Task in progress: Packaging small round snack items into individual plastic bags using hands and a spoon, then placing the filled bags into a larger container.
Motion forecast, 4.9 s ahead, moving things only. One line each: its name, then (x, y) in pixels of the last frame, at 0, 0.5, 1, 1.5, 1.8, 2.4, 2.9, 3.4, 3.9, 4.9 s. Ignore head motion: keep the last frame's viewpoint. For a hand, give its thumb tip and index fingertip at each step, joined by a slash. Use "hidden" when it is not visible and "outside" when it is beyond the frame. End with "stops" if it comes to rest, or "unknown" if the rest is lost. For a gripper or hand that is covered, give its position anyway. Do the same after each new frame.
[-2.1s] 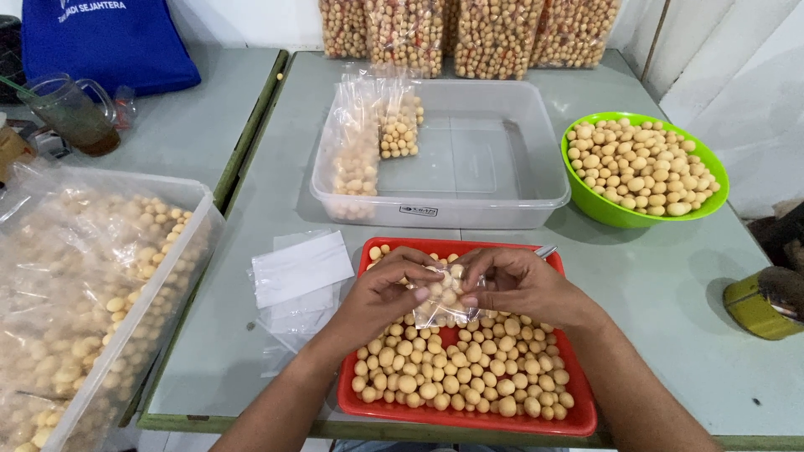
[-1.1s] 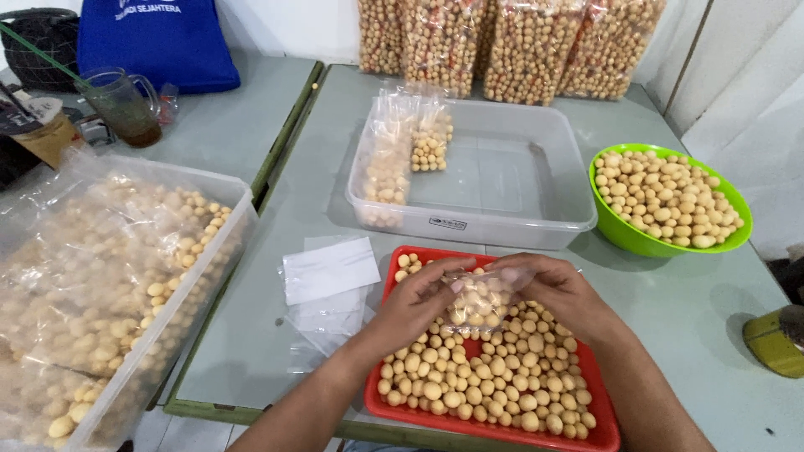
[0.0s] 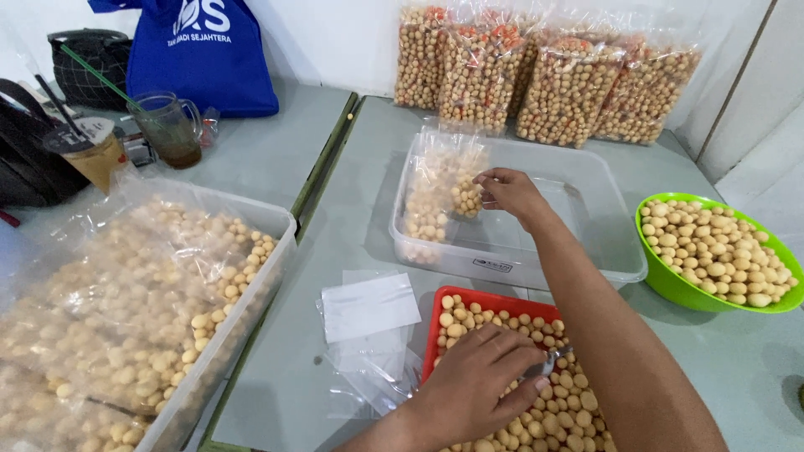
small empty clear plastic bag: hidden hidden hidden hidden hidden (406, 327) (446, 322) (578, 355) (596, 290) (561, 301)
left hand: (543, 380)/(543, 363) (542, 373)/(540, 356) (534, 356)/(533, 345) (414, 309)/(393, 285) (425, 321)/(400, 290) (415, 303)/(412, 300) (440, 298)/(435, 324) (587, 337)/(562, 352) (429, 289)/(431, 276) (526, 295)/(522, 311)
right hand: (483, 177)/(473, 184) (488, 180)/(500, 173) (558, 302)/(540, 299) (581, 329)/(567, 317) (582, 327)/(568, 318) (586, 326)/(571, 315) (591, 328)/(576, 316) (593, 337)/(574, 324) (650, 289)/(640, 288) (602, 312)/(591, 299)

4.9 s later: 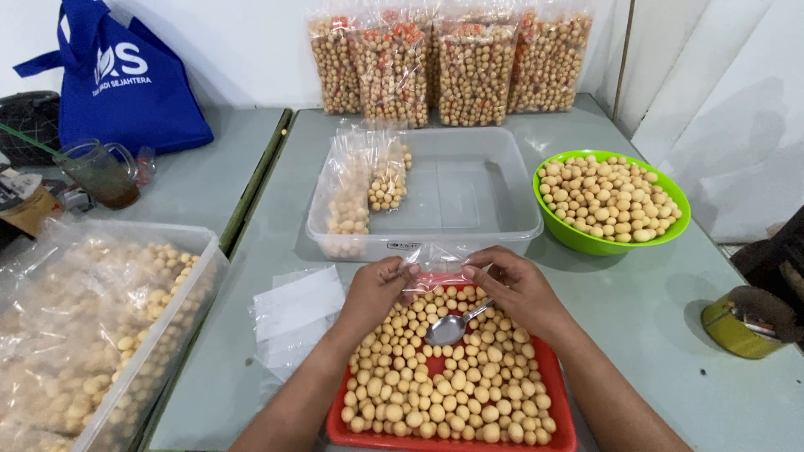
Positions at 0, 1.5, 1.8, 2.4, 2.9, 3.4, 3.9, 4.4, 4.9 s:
small empty clear plastic bag: (440, 267) (441, 283) (432, 275) (428, 272) (426, 269) (440, 302) (430, 291) (429, 279) (426, 277)
left hand: (414, 268)/(414, 283) (430, 280)/(427, 283) (412, 265)/(416, 268) (396, 248)/(404, 273) (408, 260)/(389, 238) (431, 311)/(445, 272) (424, 297)/(429, 273) (423, 296)/(421, 265) (424, 295)/(419, 264)
right hand: (468, 270)/(463, 260) (465, 284)/(442, 272) (466, 273)/(438, 259) (470, 268)/(443, 261) (462, 280)/(433, 266) (458, 306)/(427, 290) (453, 294)/(432, 270) (478, 279)/(470, 261) (499, 284)/(490, 269)

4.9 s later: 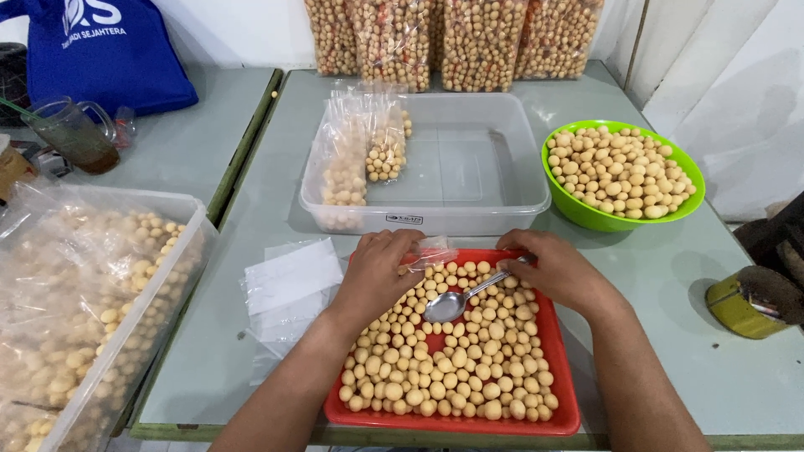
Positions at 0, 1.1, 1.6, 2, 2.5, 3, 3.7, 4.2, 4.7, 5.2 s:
metal spoon: (469, 294) (472, 293) (459, 288) (474, 279) (527, 238) (480, 273) (485, 260) (484, 265) (467, 273) (470, 269)
right hand: (508, 263)/(497, 247) (509, 281)/(504, 274) (500, 275)/(491, 268) (507, 254)/(503, 241) (572, 197)/(553, 208) (493, 233)/(490, 249) (515, 218)/(510, 229) (540, 210)/(525, 220) (505, 234)/(498, 239) (508, 229)/(504, 234)

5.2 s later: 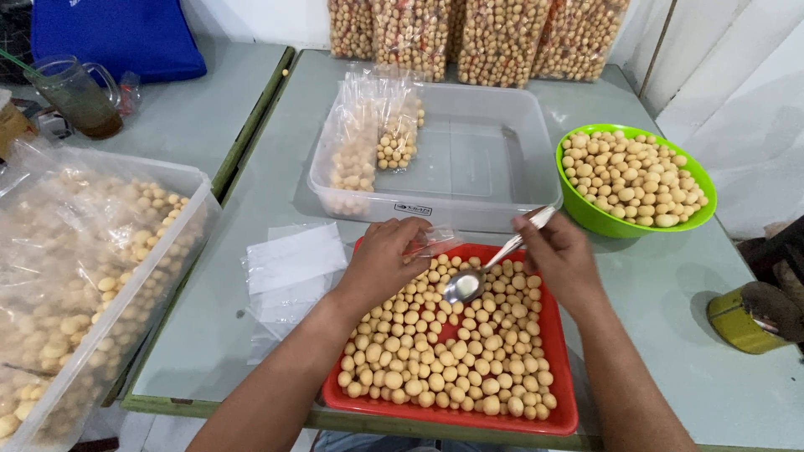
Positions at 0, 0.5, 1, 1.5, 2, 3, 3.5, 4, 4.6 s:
metal spoon: (494, 261) (475, 265) (477, 271) (472, 255) (460, 274) (476, 252) (479, 262) (467, 265) (466, 271)
right hand: (522, 226)/(518, 231) (517, 228)/(510, 233) (504, 237)/(501, 242) (500, 239)/(490, 242) (491, 261)/(478, 261) (521, 235)/(503, 240) (521, 233)/(503, 244) (506, 241)/(491, 254) (500, 244)/(487, 257)

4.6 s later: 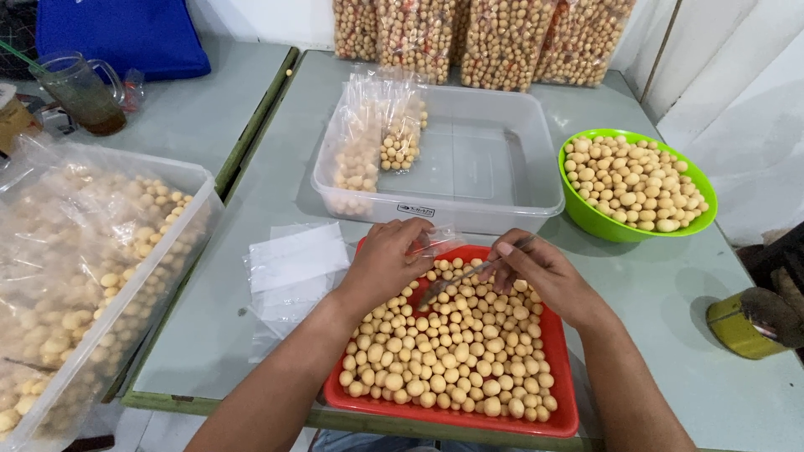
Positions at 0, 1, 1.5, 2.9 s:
metal spoon: (469, 272) (488, 281) (480, 267) (480, 274)
right hand: (503, 246)/(489, 258) (522, 234)/(505, 259) (518, 233)/(502, 252) (512, 239)/(508, 258)

